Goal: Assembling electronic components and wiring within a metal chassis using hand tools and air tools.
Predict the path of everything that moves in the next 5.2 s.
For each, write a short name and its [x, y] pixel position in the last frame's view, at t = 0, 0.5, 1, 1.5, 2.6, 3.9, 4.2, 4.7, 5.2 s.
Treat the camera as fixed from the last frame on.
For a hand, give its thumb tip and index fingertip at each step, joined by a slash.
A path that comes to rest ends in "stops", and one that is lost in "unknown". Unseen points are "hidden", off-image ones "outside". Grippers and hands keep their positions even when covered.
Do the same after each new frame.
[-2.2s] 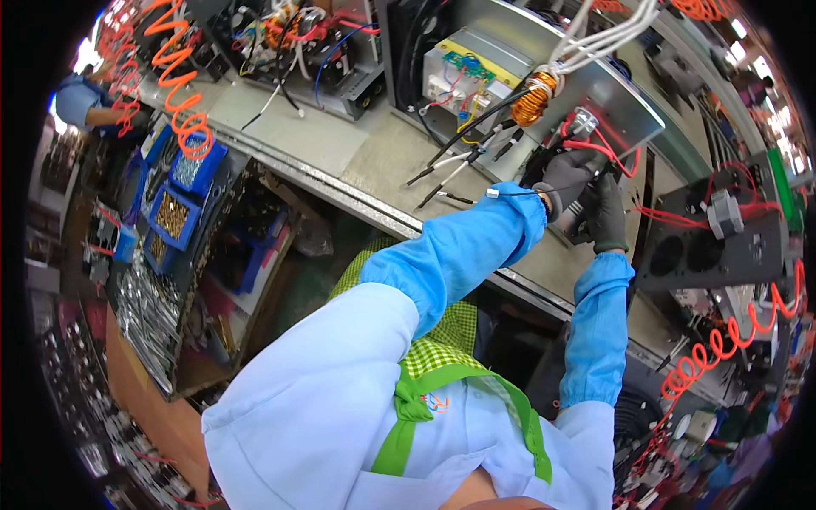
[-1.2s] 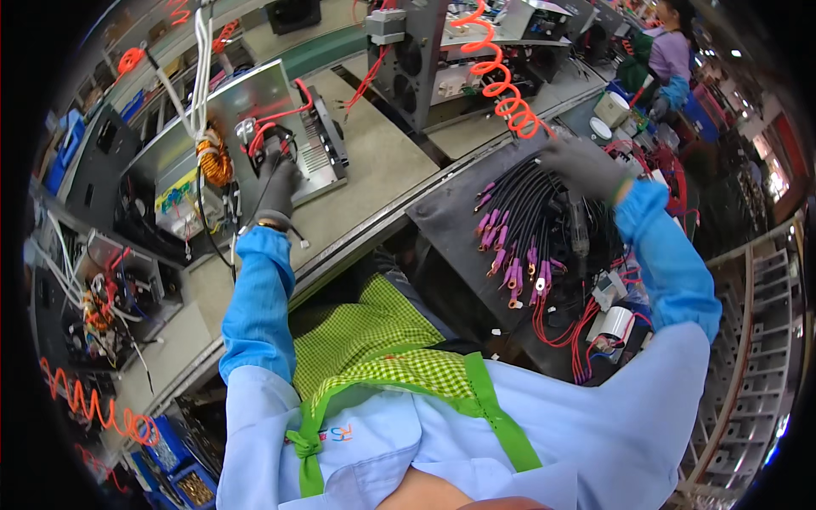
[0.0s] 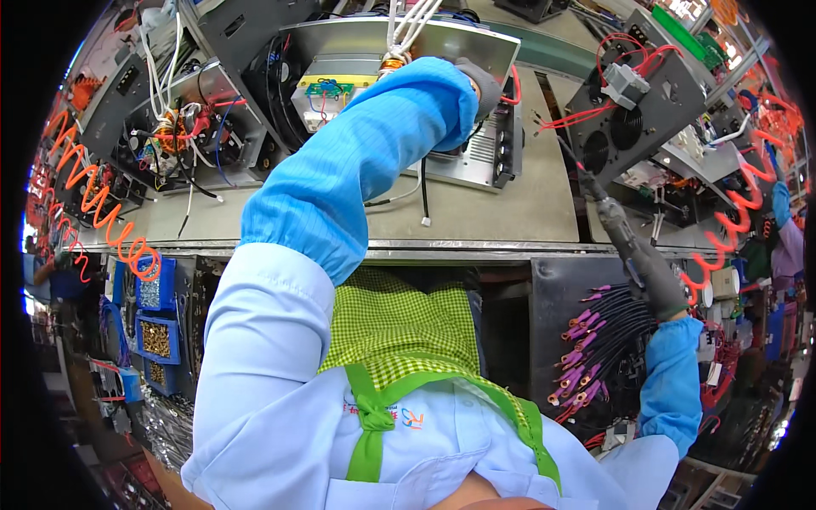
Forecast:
gray pneumatic screwdriver with long bit: [621, 232] [577, 182] [565, 174] [571, 165] [592, 211] [575, 241] stops
small black component with thin lead: hidden hidden hidden hidden hidden hidden hidden [481, 274] [419, 269]
left hand: [470, 110]/[473, 102] [466, 109]/[471, 107] [469, 115]/[472, 111] [473, 113]/[478, 111] [473, 108]/[480, 109] [569, 243]/[599, 229] [619, 370]/[668, 332] [479, 295]/[480, 280] [423, 299]/[447, 251]
right hand: [628, 266]/[625, 248] [591, 213]/[603, 192] [584, 208]/[594, 185] [590, 195]/[598, 172] [602, 234]/[612, 213] [697, 373]/[701, 361] [737, 344]/[744, 325] [643, 300]/[650, 270] [613, 290]/[612, 280]

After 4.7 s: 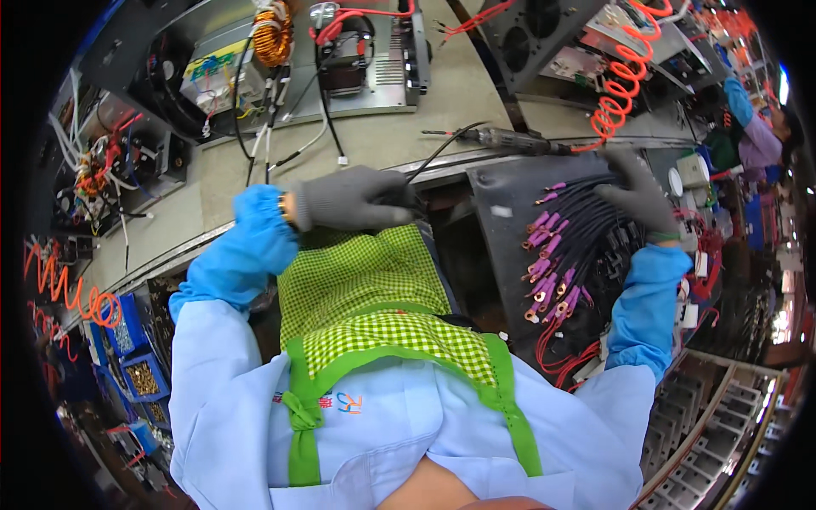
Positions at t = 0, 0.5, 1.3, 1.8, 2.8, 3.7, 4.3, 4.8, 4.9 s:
small black component with thin lead: [405, 198] [326, 210] [288, 134] [296, 142] [183, 209] hidden hidden hidden hidden
thick black cable with pink-sleeved ring lug: hidden [588, 181] [356, 122] [360, 164] [222, 217] [196, 136] [212, 142] [217, 158] [223, 155]
black pneumatic driver: hidden hidden hidden hidden [102, 408] [109, 357] [102, 336] stops
left hand: [408, 221]/[408, 205] [334, 241]/[354, 182] [261, 131]/[289, 108] [294, 150]/[305, 121] [176, 228]/[214, 181] [128, 361]/[108, 348] [112, 358]/[99, 334] [114, 347]/[101, 328] [115, 346]/[101, 329]
right hand: [604, 190]/[604, 156] [569, 187]/[566, 177] [341, 130]/[332, 114] [358, 171]/[357, 153] [198, 218]/[182, 156] [170, 131]/[188, 104] [188, 147]/[200, 121] [194, 167]/[211, 136] [199, 165]/[217, 137]

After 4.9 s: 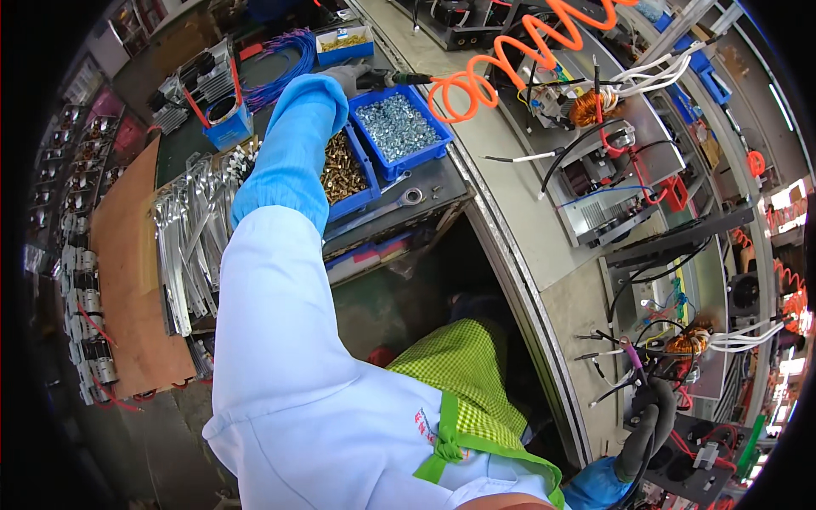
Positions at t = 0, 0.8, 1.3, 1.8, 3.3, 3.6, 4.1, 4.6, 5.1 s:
thick black cable with pink-sleeved ring lug: [654, 421] [656, 421] [655, 420] [656, 431] outside [664, 488] [651, 460] [654, 456] [659, 454]
left hand: [354, 92]/[372, 66] [314, 122]/[314, 107] [320, 104]/[299, 117] [316, 99]/[313, 95] [592, 436]/[595, 429] [601, 412]/[607, 408] [640, 404]/[642, 392] [643, 394]/[642, 388] [641, 388]/[639, 390]
right hand: [655, 406]/[656, 385] [656, 413]/[662, 388] [651, 413]/[656, 389] [653, 422]/[659, 398] outside [677, 467]/[681, 460] [665, 422]/[665, 420] [663, 415]/[665, 411] [671, 397]/[671, 393]

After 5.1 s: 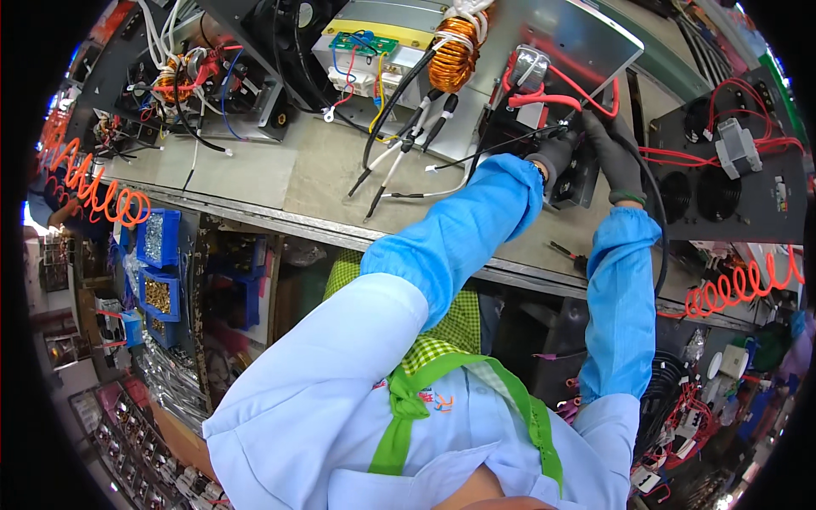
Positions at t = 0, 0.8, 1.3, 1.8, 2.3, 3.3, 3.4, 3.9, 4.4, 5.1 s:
thick black cable with pink-sleeved ring lug: [658, 201] [648, 185] [650, 185] [650, 191] [638, 202] [640, 207] [640, 204] [642, 205] [648, 155] [648, 154]
left hand: [569, 138]/[572, 142] [569, 145]/[568, 144] [568, 148]/[569, 144] [569, 153]/[570, 147] [561, 142]/[560, 133] [568, 139]/[566, 136] [569, 140]/[566, 136] [564, 143]/[565, 136] [576, 188]/[581, 172] [193, 297]/[193, 294]

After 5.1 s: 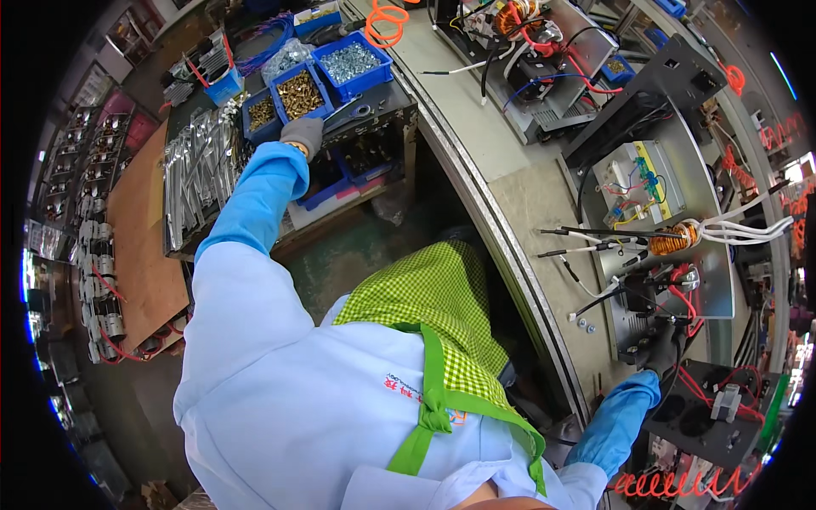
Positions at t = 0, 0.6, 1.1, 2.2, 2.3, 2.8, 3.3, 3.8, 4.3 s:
silver ratchet wrench: [334, 124] [335, 128] [338, 126] [597, 234] [621, 300] [631, 327] [611, 330] [634, 335] hidden
left hand: [314, 136]/[315, 134] [310, 140]/[313, 133] [312, 141]/[323, 126] [586, 238]/[589, 243] [605, 296]/[604, 308] [624, 340]/[617, 346] [606, 332]/[608, 343] [634, 329]/[634, 337] [655, 362]/[646, 363]

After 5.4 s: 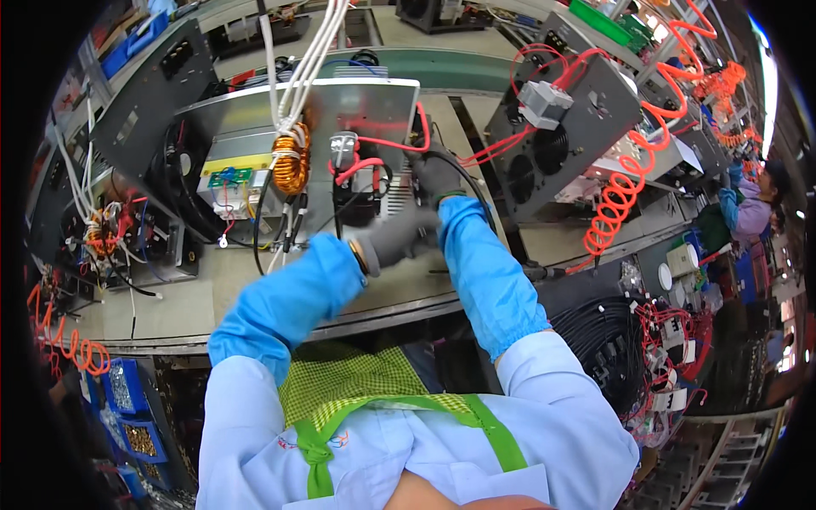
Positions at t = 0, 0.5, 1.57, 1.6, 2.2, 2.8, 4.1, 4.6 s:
thick black cable with pink-sleeved ring lug: [481, 198] [475, 185] [478, 189] [479, 189] [482, 185] [478, 186] [457, 201] [504, 143]
silver ratchet wrench: hidden [409, 220] [408, 224] [408, 222] [415, 207] [412, 219] [404, 204] [392, 296]
left hand: [439, 237]/[438, 225] [432, 271]/[423, 251] [434, 272]/[418, 232] [432, 272]/[418, 235] [436, 245]/[434, 235] [432, 277]/[406, 227] [428, 221]/[423, 210] [382, 330]/[385, 289]
right hand: [404, 149]/[416, 148] [402, 148]/[414, 149] [407, 150]/[417, 148] [405, 149]/[415, 148] [409, 148]/[419, 148] [406, 153]/[417, 150] [447, 237]/[461, 215] [516, 176]/[507, 195]

